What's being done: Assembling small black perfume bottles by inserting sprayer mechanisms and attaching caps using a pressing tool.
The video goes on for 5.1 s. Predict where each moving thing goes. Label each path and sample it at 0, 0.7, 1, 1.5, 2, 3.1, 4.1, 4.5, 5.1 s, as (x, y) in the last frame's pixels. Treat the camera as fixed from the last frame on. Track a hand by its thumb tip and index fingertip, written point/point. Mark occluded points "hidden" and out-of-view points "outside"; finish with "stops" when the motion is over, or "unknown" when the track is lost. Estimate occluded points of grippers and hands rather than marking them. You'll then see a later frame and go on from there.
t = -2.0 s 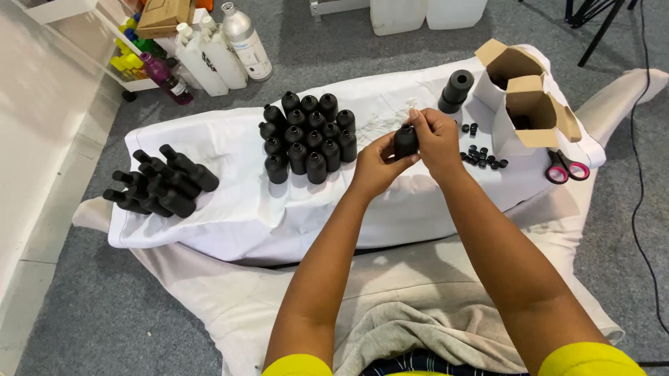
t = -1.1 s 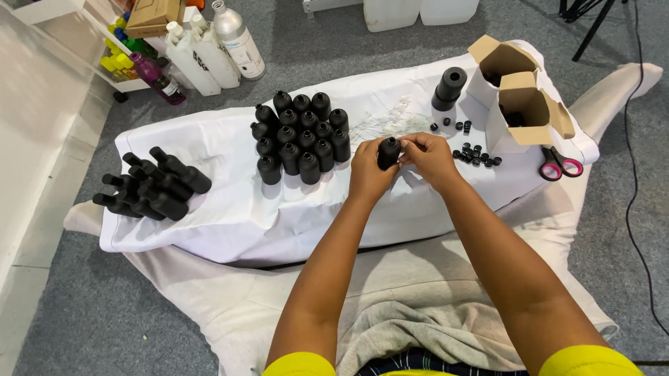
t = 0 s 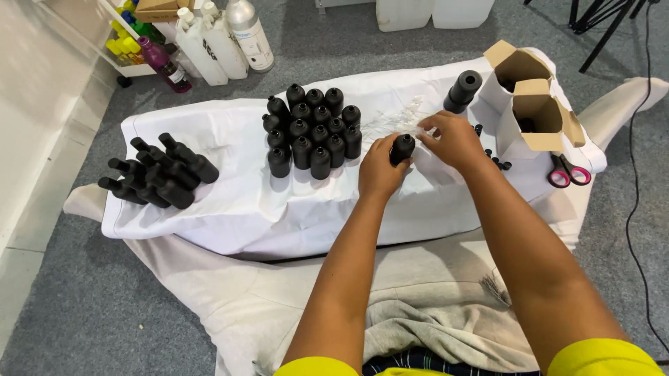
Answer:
white sprayer pump with tube: (420, 132) (453, 111) (458, 100) (492, 78) (509, 76) (460, 95) (435, 110) (428, 108) (432, 100)
left hand: (409, 161)/(399, 138) (403, 113)/(374, 92) (393, 99)/(391, 91) (411, 118)/(409, 115) (412, 156)/(406, 130) stops
right hand: (424, 136)/(423, 127) (456, 113)/(459, 109) (468, 104)/(465, 105) (505, 73)/(502, 66) (518, 77)/(516, 67) (460, 98)/(457, 89) (435, 111)/(432, 100) (427, 109)/(421, 98) (431, 97)/(425, 91)

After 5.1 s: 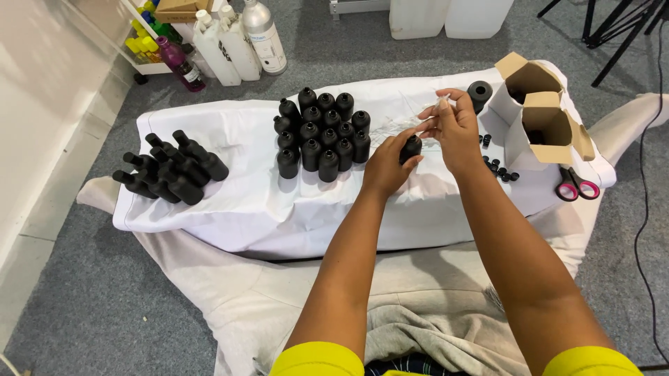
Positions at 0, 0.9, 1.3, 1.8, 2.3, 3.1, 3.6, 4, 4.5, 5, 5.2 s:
white sprayer pump with tube: (446, 102) (438, 107) (437, 108) (442, 114) (437, 120) (429, 127) (431, 130) (424, 133) stops
right hand: (446, 100)/(440, 94) (443, 105)/(434, 97) (441, 106)/(433, 99) (445, 112)/(439, 107) (441, 118)/(437, 109) (430, 126)/(428, 116) (436, 129)/(432, 120) (428, 136)/(425, 125) stops

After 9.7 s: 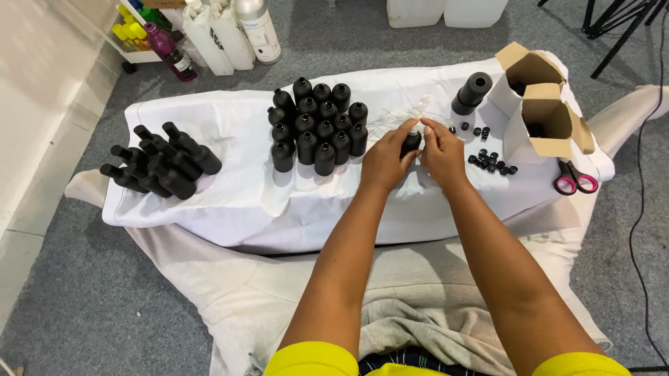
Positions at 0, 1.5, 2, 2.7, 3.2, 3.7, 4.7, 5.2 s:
right hand: (428, 130)/(420, 121) (416, 139)/(414, 122) (417, 134)/(414, 125) (415, 135)/(416, 128) (464, 118)/(459, 116) (468, 130)/(465, 123) (516, 95)/(512, 93) (518, 103)/(510, 94)

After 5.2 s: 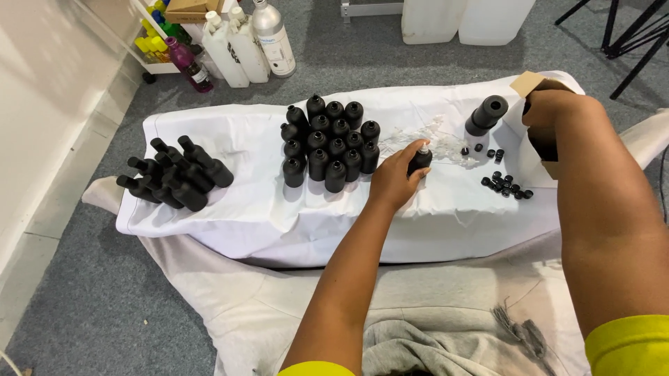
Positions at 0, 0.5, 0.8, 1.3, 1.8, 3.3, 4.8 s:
small black collar cap: hidden hidden hidden hidden hidden (556, 71) (442, 137)
right hand: (536, 122)/(529, 112) (536, 119)/(525, 106) (527, 116)/(524, 112) (528, 114)/(524, 108) (525, 115)/(520, 111) (554, 71)/(561, 67) (443, 128)/(445, 130)

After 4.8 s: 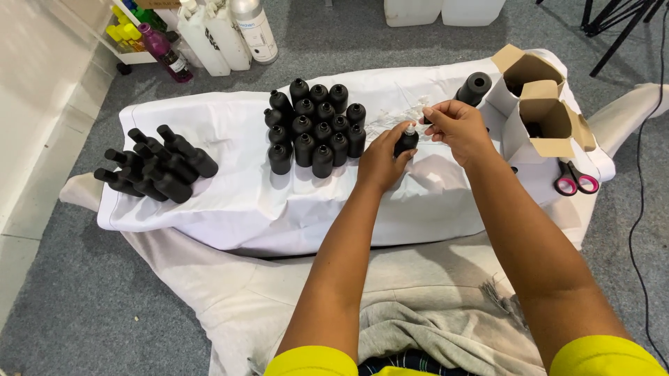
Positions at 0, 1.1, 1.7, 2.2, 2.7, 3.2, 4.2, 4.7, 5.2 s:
small black collar cap: (425, 120) (411, 127) (409, 131) stops
right hand: (426, 111)/(428, 112) (409, 120)/(414, 114) (410, 126)/(411, 117) (434, 110)/(426, 105) (408, 136)/(406, 128) (407, 136)/(408, 127) (435, 132)/(419, 119) (417, 134)/(413, 126) (414, 136)/(411, 128)

